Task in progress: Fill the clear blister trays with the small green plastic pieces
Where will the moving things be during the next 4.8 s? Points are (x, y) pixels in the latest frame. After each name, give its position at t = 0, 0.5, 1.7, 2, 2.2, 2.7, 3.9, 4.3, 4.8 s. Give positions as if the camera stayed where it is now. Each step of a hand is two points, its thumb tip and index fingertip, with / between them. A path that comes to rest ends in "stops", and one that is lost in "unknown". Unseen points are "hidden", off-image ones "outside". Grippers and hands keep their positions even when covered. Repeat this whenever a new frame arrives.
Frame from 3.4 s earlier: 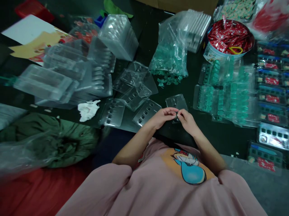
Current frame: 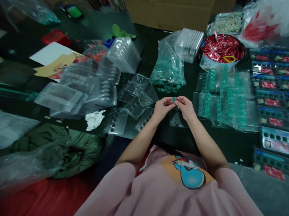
small green plastic piece: (174, 100) (173, 101) (177, 103) (176, 103) (174, 103) (175, 102) (177, 106) (176, 106) (170, 106)
left hand: (175, 105)/(173, 100) (172, 104)/(173, 105) (175, 104)/(176, 103) (174, 105)/(174, 105) (174, 105)/(173, 105) (175, 105)/(173, 104) (163, 99)/(165, 99) (163, 98)/(165, 99) (75, 40)/(81, 41)
right hand: (175, 101)/(176, 100) (173, 103)/(173, 99) (176, 103)/(174, 100) (177, 103)/(173, 101) (175, 104)/(173, 100) (176, 104)/(175, 102) (177, 106)/(179, 105) (177, 106)/(179, 105) (170, 105)/(173, 104)

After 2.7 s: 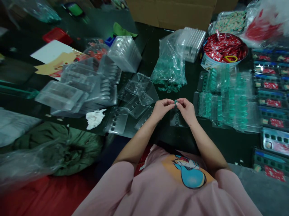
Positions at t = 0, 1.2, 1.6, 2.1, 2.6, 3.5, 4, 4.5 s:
small green plastic piece: (176, 102) (178, 105) (177, 105) (170, 105) (167, 102) (175, 105) (172, 104) (171, 98)
left hand: (175, 105)/(174, 103) (164, 99)/(166, 98) (163, 98)/(165, 98) (75, 38)/(82, 38) (107, 47)/(107, 47) (175, 105)/(173, 105) (118, 67)/(117, 70) (93, 45)/(87, 40)
right hand: (176, 103)/(176, 102) (178, 105)/(180, 104) (178, 105)/(180, 104) (170, 105)/(174, 104) (167, 101)/(169, 99) (176, 105)/(175, 105) (173, 104)/(174, 104) (171, 99)/(172, 99)

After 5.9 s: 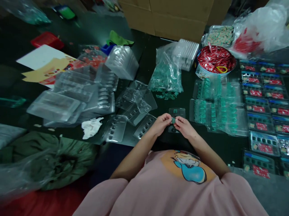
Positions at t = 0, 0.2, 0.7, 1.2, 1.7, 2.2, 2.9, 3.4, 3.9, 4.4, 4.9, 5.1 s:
small green plastic piece: (173, 120) (174, 121) (175, 119) (176, 115) (177, 114) (178, 114) (178, 114) (177, 110) hidden hidden hidden hidden
small green plastic piece: hidden hidden hidden hidden hidden hidden hidden hidden (173, 96) (176, 104) (173, 107) (174, 109)
left hand: (173, 120)/(171, 120) (174, 121)/(171, 119) (174, 120)/(174, 117) (173, 115)/(177, 114) (176, 116)/(177, 113) (177, 116)/(177, 114) (177, 117)/(179, 113) (175, 112)/(178, 111) (169, 106)/(171, 104) (175, 106)/(175, 103) (173, 110)/(173, 107) (172, 110)/(173, 109)
right hand: (175, 120)/(176, 122) (177, 120)/(178, 122) (177, 119)/(179, 120) (179, 114)/(178, 114) (180, 118)/(177, 116) (180, 117)/(178, 115) (181, 117)/(178, 114) (179, 110)/(176, 108) (174, 99)/(172, 96) (176, 103)/(174, 103) (175, 110)/(174, 108) (173, 110)/(173, 109)

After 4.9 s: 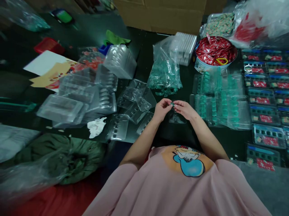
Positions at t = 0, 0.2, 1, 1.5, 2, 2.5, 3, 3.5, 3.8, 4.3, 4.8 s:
small green plastic piece: (173, 104) (173, 106) (174, 112) (175, 113) (178, 120) (178, 119) (178, 122) (177, 122) (177, 122) (178, 118) (176, 118)
left hand: (173, 106)/(172, 104) (172, 107)/(173, 106) (173, 112)/(172, 108) (175, 115)/(174, 112) (179, 122)/(174, 119) (177, 120)/(174, 116) (177, 123)/(174, 117) (176, 122)/(174, 117) (177, 122)/(175, 117) (179, 123)/(178, 117) (177, 123)/(177, 114)
right hand: (174, 107)/(173, 105) (172, 107)/(173, 106) (175, 113)/(177, 111) (176, 115)/(177, 112) (179, 120)/(181, 119) (179, 119)/(182, 117) (179, 121)/(181, 118) (181, 120)/(184, 119) (179, 123)/(181, 119) (179, 121)/(183, 119) (179, 121)/(180, 121)

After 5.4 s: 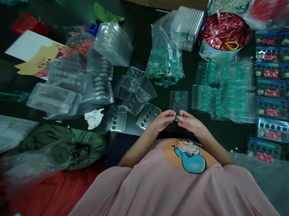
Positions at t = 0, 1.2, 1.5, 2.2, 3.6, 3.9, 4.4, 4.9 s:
small green plastic piece: (177, 118) (176, 102) stops
small green plastic piece: hidden hidden hidden hidden (176, 104) (177, 101) (178, 96) (177, 95)
left hand: (176, 119)/(174, 116) (177, 105)/(178, 101) (176, 104)/(178, 101) (176, 104)/(180, 102) (176, 105)/(174, 100) (177, 100)/(175, 95) (178, 98)/(177, 92) (176, 97)/(176, 92)
right hand: (179, 118)/(182, 117) (181, 113)/(184, 114) (181, 113)/(183, 114) (182, 105)/(182, 103) (178, 106)/(180, 104) (178, 100)/(177, 101) (181, 96)/(182, 95) (179, 97)/(181, 94)

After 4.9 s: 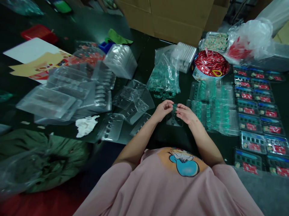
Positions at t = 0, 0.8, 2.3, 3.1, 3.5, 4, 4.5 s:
small green plastic piece: (175, 107) (175, 108) (174, 113) (173, 118) (173, 118) hidden hidden
small green plastic piece: hidden hidden hidden hidden (165, 100) (174, 109) (174, 110)
left hand: (174, 109)/(173, 105) (173, 108)/(172, 104) (172, 115)/(175, 112) (162, 100)/(165, 100) (165, 102)/(165, 100) (174, 112)/(174, 109) (173, 110)/(172, 110)
right hand: (176, 109)/(178, 107) (176, 106)/(178, 108) (176, 115)/(173, 112) (178, 113)/(176, 113) (178, 110)/(176, 110) (175, 110)/(174, 108) (174, 111)/(175, 112)

